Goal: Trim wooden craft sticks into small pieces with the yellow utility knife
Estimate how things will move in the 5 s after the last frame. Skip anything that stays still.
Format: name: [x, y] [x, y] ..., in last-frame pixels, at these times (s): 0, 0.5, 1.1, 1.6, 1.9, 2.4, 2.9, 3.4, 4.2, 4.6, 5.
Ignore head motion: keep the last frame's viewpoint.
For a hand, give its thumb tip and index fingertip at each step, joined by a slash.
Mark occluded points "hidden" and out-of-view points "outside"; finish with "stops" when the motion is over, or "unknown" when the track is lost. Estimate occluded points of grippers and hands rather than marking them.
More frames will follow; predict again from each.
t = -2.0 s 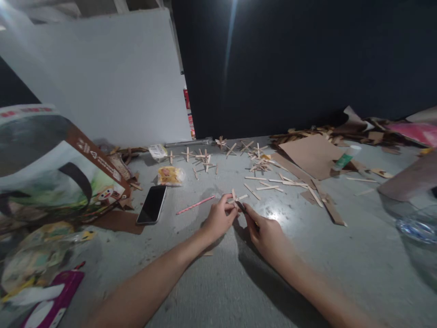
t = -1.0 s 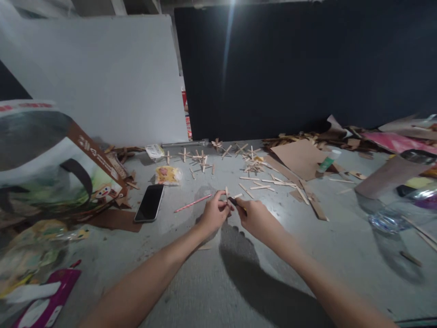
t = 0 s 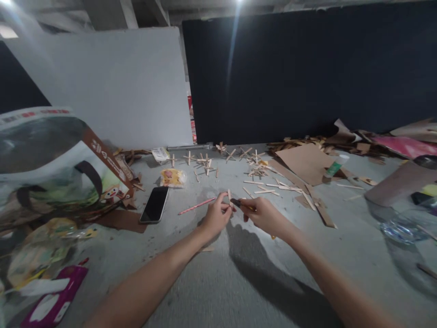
yellow and black utility knife: [246, 210] [247, 211] [242, 215] [245, 217] [245, 217] [248, 215] [251, 205] [247, 205] [234, 194] [236, 203] [241, 199]
left hand: [232, 207]/[232, 197] [233, 207]/[235, 198] [232, 200]/[231, 197] [230, 197]/[231, 198] [230, 197]/[231, 201] [234, 202]/[235, 205] [239, 205]/[239, 206] [239, 209]/[240, 207] [231, 204]/[229, 201] [231, 203]/[229, 202] [233, 205]/[234, 201]
right hand: [242, 208]/[241, 219] [242, 210]/[246, 222] [235, 205]/[228, 206] [237, 204]/[233, 209] [237, 204]/[233, 209] [243, 199]/[240, 205] [240, 202]/[238, 203] [238, 203]/[236, 204] [228, 195]/[230, 201] [227, 201]/[228, 205] [228, 198]/[230, 202]

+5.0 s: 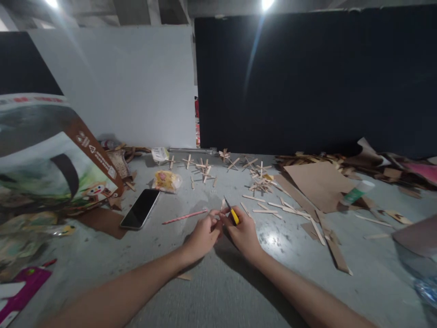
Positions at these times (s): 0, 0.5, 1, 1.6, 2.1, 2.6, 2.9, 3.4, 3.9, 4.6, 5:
yellow and black utility knife: [235, 217] [233, 217] [229, 216] [233, 235] [233, 237] [232, 238] [232, 238] [232, 237] [233, 239] [234, 242] [236, 241]
small wooden craft stick piece: [221, 210] [215, 206] [206, 205] [211, 206] [211, 205] [211, 205] [210, 205] [210, 205] [211, 206] stops
left hand: [225, 223]/[228, 218] [221, 214]/[218, 210] [216, 209]/[209, 210] [218, 212]/[214, 207] [218, 211]/[213, 206] [218, 211]/[213, 207] [218, 211]/[212, 206] [217, 211]/[212, 207] [219, 214]/[214, 207] stops
right hand: [221, 214]/[223, 218] [222, 214]/[225, 220] [224, 214]/[223, 218] [221, 212]/[220, 226] stops

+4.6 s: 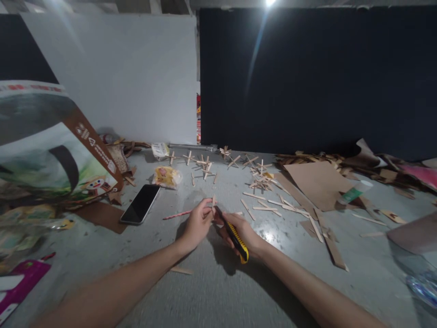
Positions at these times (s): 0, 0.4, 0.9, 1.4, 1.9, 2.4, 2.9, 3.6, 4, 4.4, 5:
yellow and black utility knife: [235, 238] [236, 238] [237, 237] [234, 235] [237, 226] [233, 230] [227, 227] [233, 228] [232, 224] [224, 224] [234, 223]
small wooden craft stick piece: [214, 205] [214, 204] [214, 203] [213, 202] [222, 211] [219, 212] [220, 214] [219, 210] [220, 215] [217, 213] [220, 216]
left hand: [220, 210]/[216, 205] [220, 211]/[216, 205] [218, 212]/[216, 205] [218, 209]/[216, 202] [228, 220]/[225, 208] [227, 224]/[222, 203] [226, 223]/[225, 207] [229, 226]/[227, 206] [232, 228]/[230, 213] [228, 225]/[227, 211] [229, 229]/[229, 215]
right hand: [220, 210]/[220, 226] [220, 210]/[221, 225] [221, 210]/[220, 225] [219, 207]/[216, 225] [233, 223]/[235, 225] [236, 237]/[228, 226] [234, 243]/[227, 230] [232, 236]/[228, 231] [232, 230]/[228, 227] [228, 234]/[222, 222] [230, 231]/[226, 230]

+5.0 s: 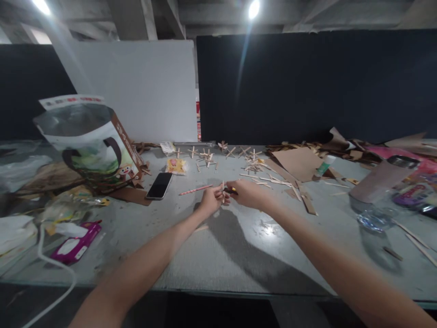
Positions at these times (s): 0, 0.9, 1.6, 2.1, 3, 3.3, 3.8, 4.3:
yellow and black utility knife: [233, 190] [246, 209] [245, 193] [248, 187] [236, 194] [234, 194] [235, 191] [261, 182]
left hand: [230, 196]/[229, 188] [230, 195]/[230, 184] [226, 187]/[221, 188] [229, 186]/[225, 192] stops
right hand: [231, 197]/[228, 197] [231, 195]/[236, 196] [238, 186]/[242, 191] [241, 186]/[245, 193] [234, 195]/[229, 191] [234, 195]/[228, 190] [234, 192]/[229, 188] [255, 176]/[252, 176]

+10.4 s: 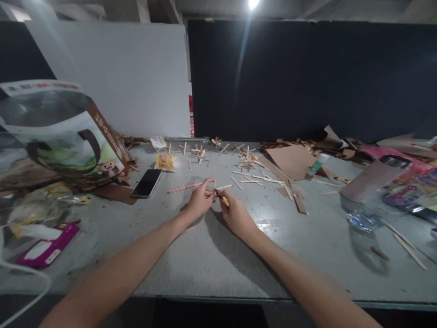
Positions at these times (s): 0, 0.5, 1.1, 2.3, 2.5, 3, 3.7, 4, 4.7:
yellow and black utility knife: [224, 200] [224, 199] [225, 199] [226, 203] [225, 203] [224, 205] [224, 208] stops
left hand: [216, 196]/[215, 183] [215, 196]/[215, 183] [216, 196]/[214, 183] [215, 185]/[212, 188] [216, 185]/[213, 189] stops
right hand: [222, 203]/[214, 197] [220, 202]/[214, 197] [220, 199]/[214, 197] [218, 196]/[216, 194] stops

